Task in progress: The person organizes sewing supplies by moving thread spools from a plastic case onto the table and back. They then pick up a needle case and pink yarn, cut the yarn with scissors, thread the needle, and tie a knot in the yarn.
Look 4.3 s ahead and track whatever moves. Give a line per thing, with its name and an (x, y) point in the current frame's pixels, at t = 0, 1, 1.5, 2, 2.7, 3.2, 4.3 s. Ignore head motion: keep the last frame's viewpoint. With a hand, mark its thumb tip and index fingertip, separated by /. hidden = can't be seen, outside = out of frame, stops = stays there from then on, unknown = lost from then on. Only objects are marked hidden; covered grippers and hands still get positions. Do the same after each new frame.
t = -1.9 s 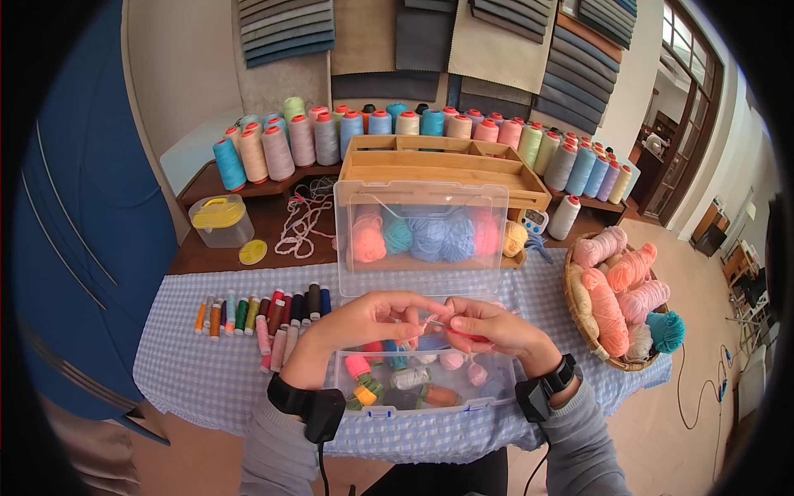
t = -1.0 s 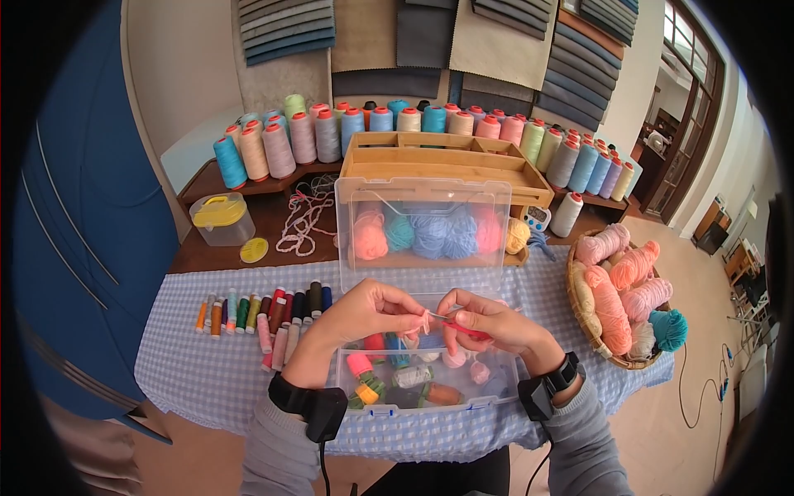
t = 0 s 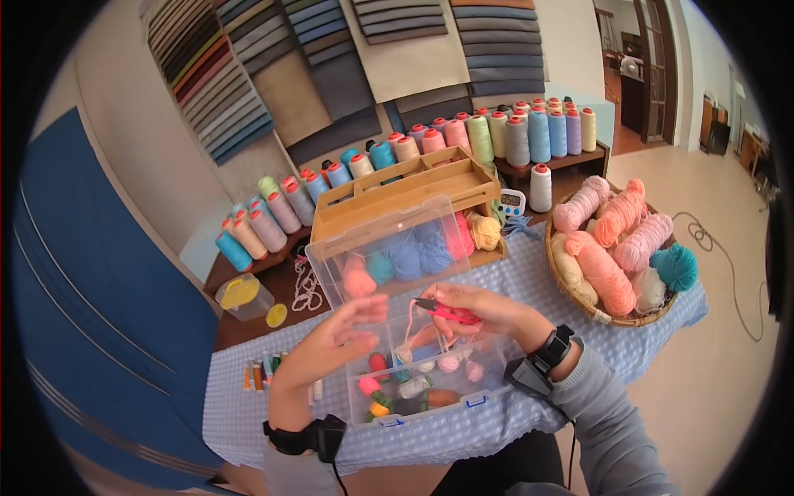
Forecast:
red thread snips: (449, 312) (475, 269) (469, 279) (473, 271) stops
pink yarn strand: (411, 317) (447, 279) (441, 299) (432, 288) (429, 280) (441, 276) (442, 284)
left hand: (385, 347)/(390, 307) (447, 250)/(452, 233) (446, 262)/(458, 254) (445, 258)/(448, 266) (429, 248)/(452, 251) (449, 257)/(460, 255) (447, 258)/(450, 279)
right hand: (439, 289)/(419, 304) (474, 245)/(477, 281) (468, 253)/(452, 274) (470, 247)/(486, 284) (468, 249)/(445, 258) stops

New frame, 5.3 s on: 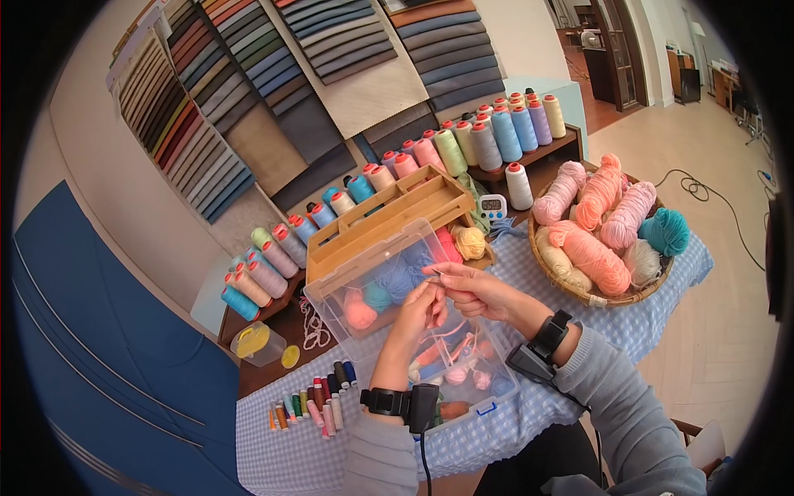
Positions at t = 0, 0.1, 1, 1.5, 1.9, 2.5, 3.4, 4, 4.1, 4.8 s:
red thread snips: (439, 277) (439, 276) (454, 282) (457, 281) (458, 281) (456, 274) (507, 255) hidden hidden hidden
pink yarn strand: (434, 300) (434, 300) (441, 285) (443, 281) (443, 275) (430, 274) (438, 319) (437, 313) (438, 313) (462, 295)
left hand: (432, 279)/(439, 297) (431, 279)/(438, 296) (436, 278)/(441, 296) (439, 279)/(441, 296) (441, 280)/(443, 293) (420, 270)/(432, 272) (415, 270)/(424, 263) (410, 270)/(428, 250) (408, 271)/(430, 249) (401, 272)/(435, 253)
right hand: (447, 271)/(427, 273) (446, 272)/(426, 275) (454, 259)/(432, 277) (453, 261)/(455, 289) (454, 262)/(455, 289) (460, 252)/(433, 264) (513, 237)/(511, 236) (497, 244)/(481, 237) (493, 244)/(476, 242) (453, 261)/(449, 277)

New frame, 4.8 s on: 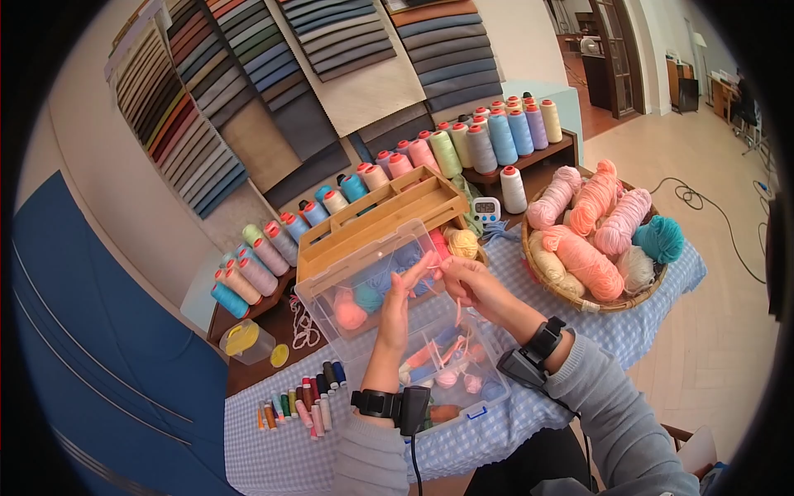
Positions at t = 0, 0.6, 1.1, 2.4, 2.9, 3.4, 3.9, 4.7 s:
pink yarn strand: (454, 298) (433, 298) (434, 303) (433, 307) (429, 304) (424, 309) (425, 288) (432, 303)
left hand: (393, 273)/(427, 255) (413, 276)/(422, 263) (420, 278)/(430, 271) (417, 278)/(418, 265) (419, 277)/(410, 254) (403, 273)/(396, 251) (418, 278)/(411, 251) (419, 281)/(420, 253)
right hand: (445, 264)/(441, 279) (436, 277)/(427, 281) (436, 277)/(433, 281) (424, 303)/(427, 301) (425, 291)/(427, 295) (426, 305)/(432, 309) (427, 291)/(416, 284) (436, 274)/(438, 287)

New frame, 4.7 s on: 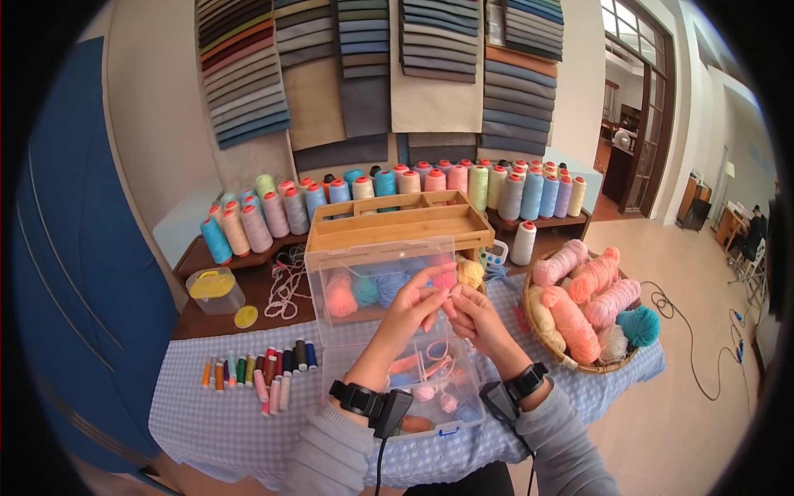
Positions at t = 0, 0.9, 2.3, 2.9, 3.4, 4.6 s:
pink yarn strand: (447, 316) (454, 333) (462, 338) (458, 335) (451, 327) (450, 328)
left hand: (447, 292)/(452, 267) (447, 296)/(446, 269) (435, 301)/(444, 271) (437, 290)/(437, 263) (443, 286)/(441, 260) (440, 298)/(445, 270)
right hand: (458, 292)/(454, 304) (458, 298)/(464, 315) (462, 299)/(459, 314) (451, 310)/(446, 321) (448, 318)/(444, 330) (450, 305)/(447, 314)

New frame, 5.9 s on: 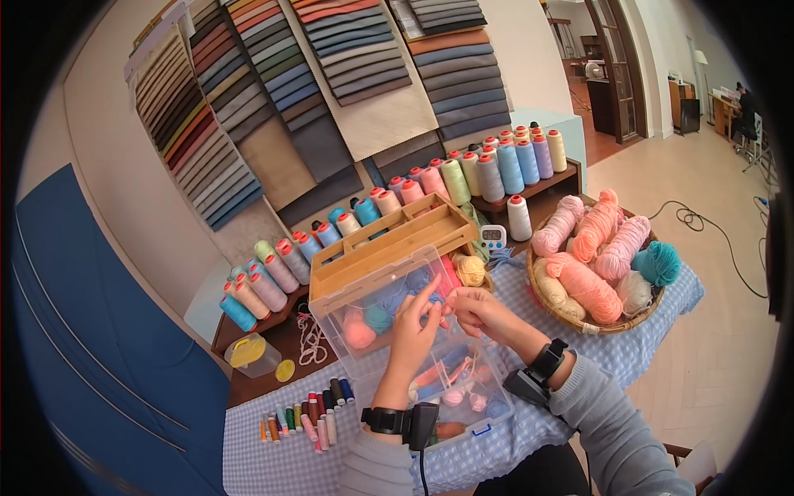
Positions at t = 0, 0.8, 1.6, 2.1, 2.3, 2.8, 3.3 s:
pink yarn strand: (449, 312) (439, 320) (435, 311) (425, 317) (407, 338) (383, 396) (384, 408)
left hand: (439, 307)/(437, 278) (429, 299)/(432, 279) (408, 293)/(425, 278) (405, 301)/(419, 289) (371, 324)/(397, 306) (358, 405)/(363, 367) (375, 426)/(377, 392)
right hand: (451, 299)/(448, 312) (443, 314)/(442, 329) (442, 316)/(443, 333) (434, 324)/(438, 343) (424, 341)/(432, 359) (399, 407)/(415, 421) (397, 411)/(412, 421)

